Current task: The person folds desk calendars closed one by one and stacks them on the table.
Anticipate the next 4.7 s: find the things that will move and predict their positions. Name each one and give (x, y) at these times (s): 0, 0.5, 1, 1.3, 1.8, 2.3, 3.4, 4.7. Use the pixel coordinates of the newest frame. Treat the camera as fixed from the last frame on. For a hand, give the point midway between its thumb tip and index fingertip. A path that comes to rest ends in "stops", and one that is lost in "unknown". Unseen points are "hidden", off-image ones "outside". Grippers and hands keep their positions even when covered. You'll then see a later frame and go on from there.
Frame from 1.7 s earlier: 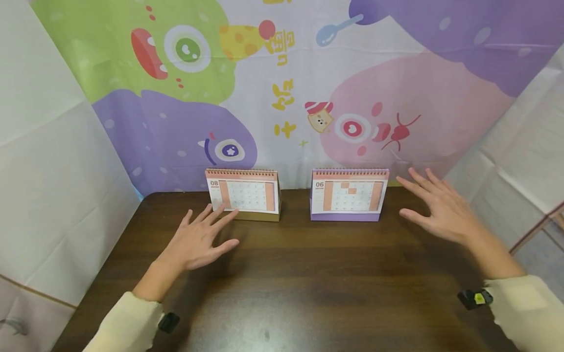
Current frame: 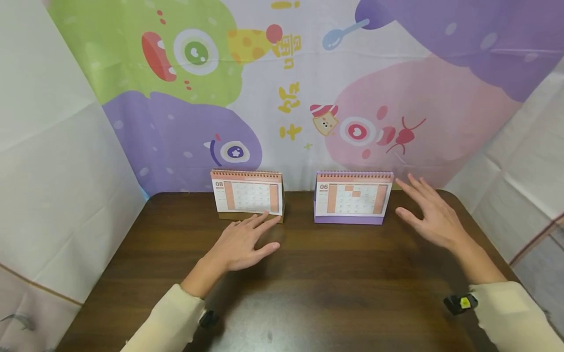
left hand: (277, 227) (285, 226) (291, 226) (294, 221) (299, 219) (302, 214) (312, 200) (319, 200)
right hand: (387, 194) (389, 188) (389, 186) (390, 184) (391, 182) (391, 180) (391, 175) (385, 180)

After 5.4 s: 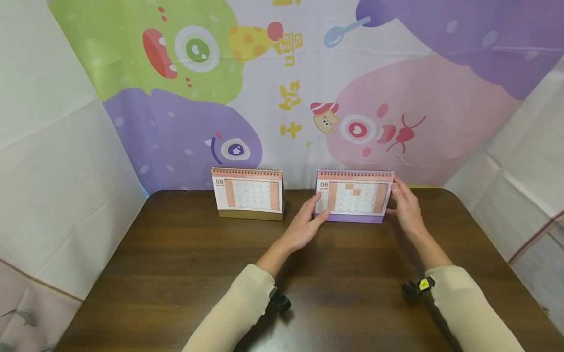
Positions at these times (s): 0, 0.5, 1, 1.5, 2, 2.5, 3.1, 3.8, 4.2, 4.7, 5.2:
right hand: (385, 179) (387, 182) (386, 185) (387, 185) (389, 181) (386, 186) (385, 189) (387, 195) (391, 189) (387, 193) (387, 196)

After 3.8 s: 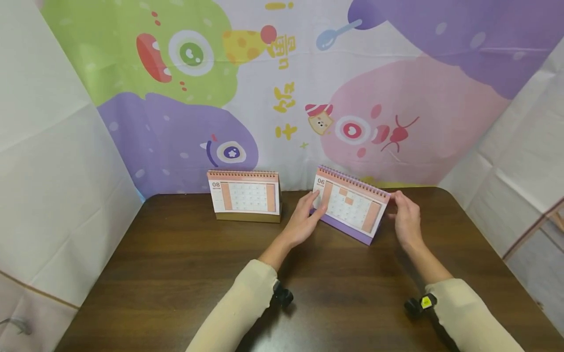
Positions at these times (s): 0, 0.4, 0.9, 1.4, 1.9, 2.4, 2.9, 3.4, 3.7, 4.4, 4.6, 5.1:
right hand: (382, 194) (386, 189) (382, 193) (383, 195) (379, 199) (376, 199) (378, 198) (382, 203) (384, 208) (388, 213) stops

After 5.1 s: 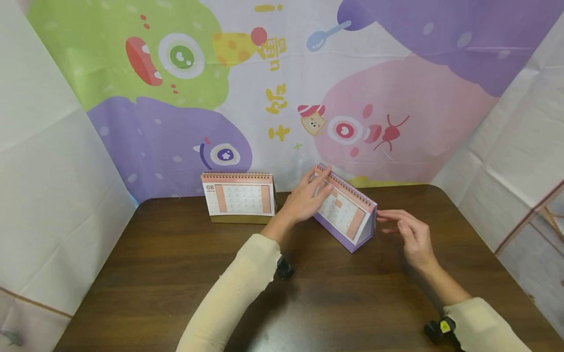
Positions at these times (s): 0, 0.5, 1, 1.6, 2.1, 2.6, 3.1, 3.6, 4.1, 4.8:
right hand: (381, 215) (380, 213) (382, 213) (384, 211) (379, 208) (382, 201) (385, 196) (387, 189) (386, 187) (378, 187)

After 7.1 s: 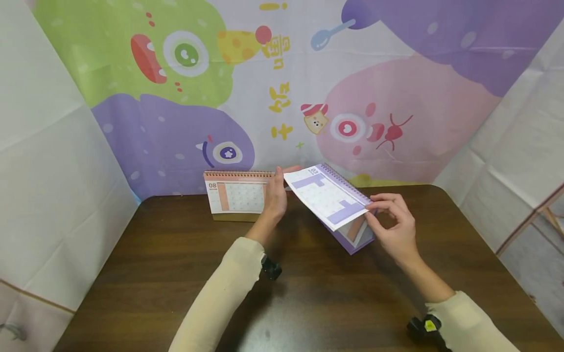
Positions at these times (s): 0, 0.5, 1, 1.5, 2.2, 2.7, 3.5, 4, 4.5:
left hand: (288, 166) (290, 173) (298, 180) (307, 184) (309, 181) (319, 176) unknown
right hand: (360, 209) (359, 213) (359, 216) (360, 216) (369, 208) (375, 216) (373, 222) stops

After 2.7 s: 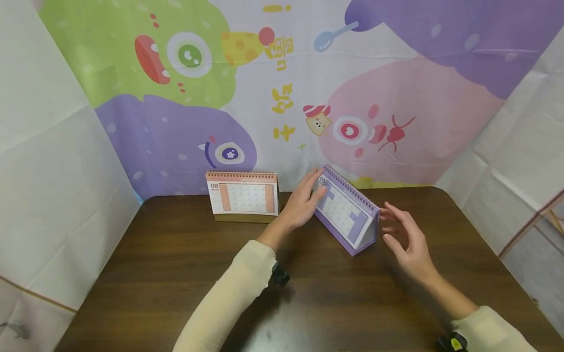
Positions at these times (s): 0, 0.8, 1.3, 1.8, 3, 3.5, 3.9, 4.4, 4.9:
right hand: (377, 217) (375, 224) (375, 224) (376, 223) (379, 223) (382, 215) (383, 206) (385, 191) (383, 189)

